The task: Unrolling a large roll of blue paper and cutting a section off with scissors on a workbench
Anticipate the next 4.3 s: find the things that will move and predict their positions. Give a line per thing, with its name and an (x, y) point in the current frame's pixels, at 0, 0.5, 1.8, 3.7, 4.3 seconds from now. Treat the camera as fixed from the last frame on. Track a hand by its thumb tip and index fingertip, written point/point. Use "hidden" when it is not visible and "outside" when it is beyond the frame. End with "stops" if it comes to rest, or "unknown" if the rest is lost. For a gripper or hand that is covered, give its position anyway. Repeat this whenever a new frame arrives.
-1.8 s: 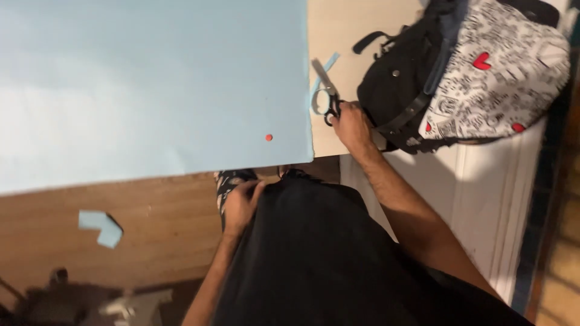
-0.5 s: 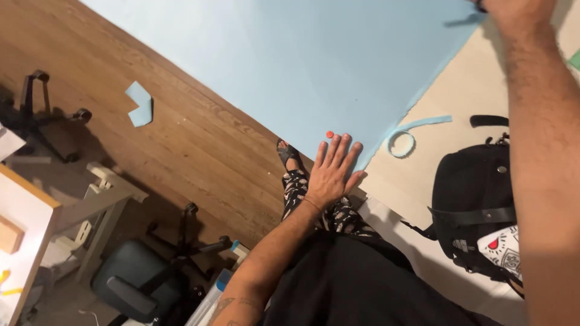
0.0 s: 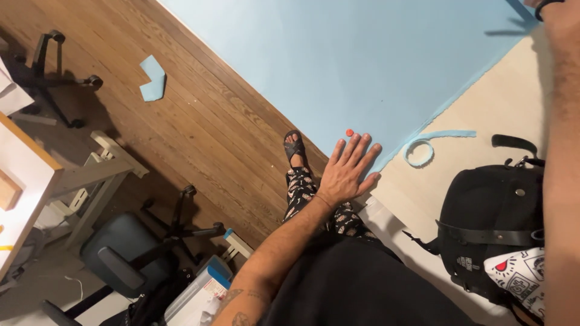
black-handled scissors: hidden hidden (354, 201) hidden (356, 185)
left hand: (380, 174)/(381, 146) (367, 182)/(362, 149) (248, 53)/(218, 20) unknown

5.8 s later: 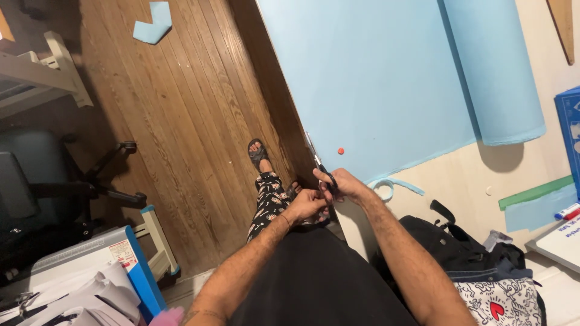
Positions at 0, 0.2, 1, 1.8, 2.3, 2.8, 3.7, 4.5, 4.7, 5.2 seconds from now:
black-handled scissors: (320, 165) (319, 164) (316, 162) (317, 162) (315, 159) (314, 158) (315, 158) (316, 157) (316, 155) (315, 151)
left hand: (334, 202)/(330, 204) (334, 202)/(329, 203) (332, 200)/(327, 203) (335, 199)/(329, 205) (334, 200)/(328, 204) (319, 195)/(318, 194) (307, 141)/(306, 139) (303, 139)/(301, 137) (305, 135)/(302, 132) (310, 140)/(305, 137)
right hand: (312, 170)/(323, 191) (310, 169)/(321, 191) (307, 169)/(319, 192) (309, 172)/(323, 191) (306, 167)/(319, 188) (306, 163)/(317, 187) (304, 165)/(316, 186) (307, 167)/(320, 186) (308, 165)/(322, 184) (308, 156)/(319, 181)

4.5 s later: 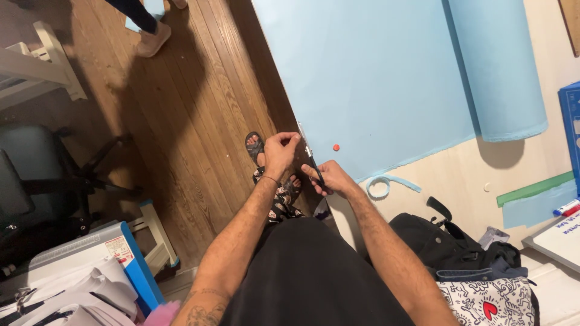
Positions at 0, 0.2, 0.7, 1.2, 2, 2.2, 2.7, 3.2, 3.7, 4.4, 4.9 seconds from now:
black-handled scissors: (310, 156) (310, 154) (309, 150) (307, 147) (305, 144) (305, 142) (304, 140) (303, 139) (300, 132) (296, 119) (293, 111)
right hand: (300, 166)/(314, 185) (302, 164)/(316, 183) (302, 155)/(314, 179) (302, 153)/(313, 178) (297, 152)/(311, 175) (297, 152)/(312, 175) (297, 149)/(308, 174) (296, 149)/(310, 172) (293, 143)/(307, 164) (289, 127)/(302, 151) (288, 117)/(301, 145)

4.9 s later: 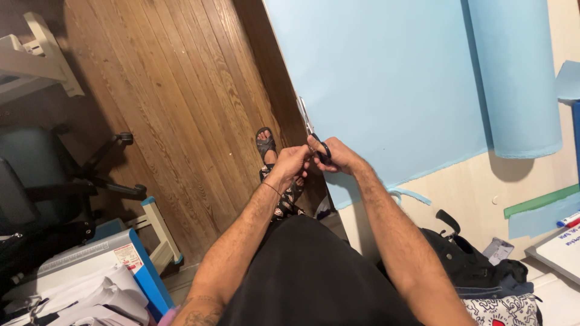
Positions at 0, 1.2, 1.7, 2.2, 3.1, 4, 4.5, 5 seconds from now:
black-handled scissors: (309, 129) (302, 111) (310, 125) (309, 123) (306, 119) (304, 113) (305, 115) (303, 108)
thin pale paper strip: hidden hidden (293, 105) (296, 100) (294, 100) (291, 91) stops
left hand: (316, 150)/(314, 158) (309, 150)/(305, 156) (283, 110)/(281, 106) (297, 100)/(295, 96) (295, 101)/(293, 101) (285, 90)/(285, 88) (295, 86)/(293, 85) (294, 91)/(293, 96)
right hand: (305, 135)/(316, 162) (298, 113)/(307, 145) (306, 131)/(315, 159) (305, 129)/(313, 157) (301, 128)/(312, 154) (299, 124)/(311, 148) (302, 124)/(311, 150) (299, 115)/(307, 144)

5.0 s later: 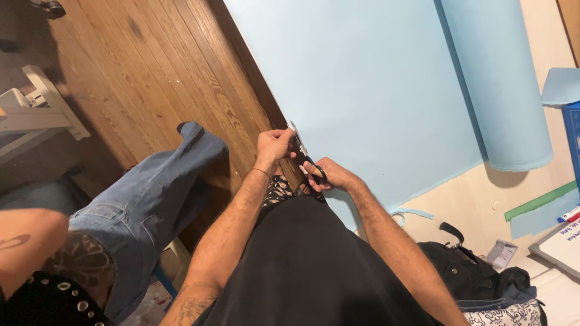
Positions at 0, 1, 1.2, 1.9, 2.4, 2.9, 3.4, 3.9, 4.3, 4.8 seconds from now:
black-handled scissors: (304, 153) (302, 147) (300, 142) (292, 124) (287, 114) (278, 102) (275, 92) (270, 86) (260, 71) (283, 101)
thin pale paper strip: (293, 131) (291, 135) (292, 133) (292, 130) (293, 130) (294, 134) (297, 137) (294, 133) (289, 135) (231, 83)
left hand: (294, 134)/(294, 137) (292, 133)/(292, 138) (292, 134)/(292, 139) (292, 135)/(292, 140) (291, 131)/(291, 141) (292, 132)/(290, 140) (287, 137)/(287, 142) (286, 138)/(285, 143) (276, 142)/(277, 144) (239, 91)/(239, 88)
right hand: (302, 161)/(313, 184) (297, 160)/(313, 178) (295, 155)/(311, 173) (288, 139)/(303, 158) (283, 130)/(299, 149) (274, 114)/(293, 135) (272, 102)/(288, 129) (268, 93)/(283, 122) (261, 81)/(278, 110) (280, 112)/(293, 137)

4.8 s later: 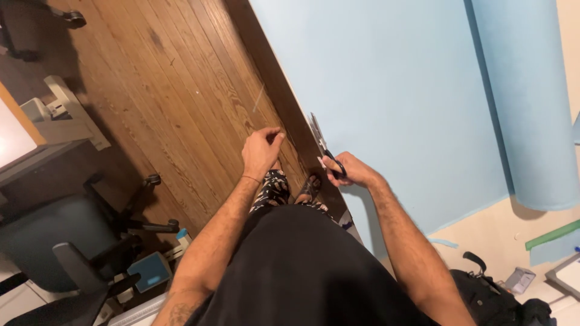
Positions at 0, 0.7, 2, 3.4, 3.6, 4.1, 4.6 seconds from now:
black-handled scissors: (324, 146) (345, 168) (359, 156) (328, 157) (328, 159) (324, 154) (327, 155)
left hand: (281, 134)/(279, 129) (280, 81)/(254, 72) (293, 137)/(286, 131) (296, 115)/(292, 110) (298, 107)/(292, 104) (296, 99)/(288, 90) (302, 109)/(293, 101)
right hand: (322, 157)/(332, 180) (335, 182)/(341, 200) (351, 181)/(358, 178) (329, 160)/(333, 185) (331, 162)/(334, 188) (322, 163)/(327, 186) (326, 161)/(338, 183)

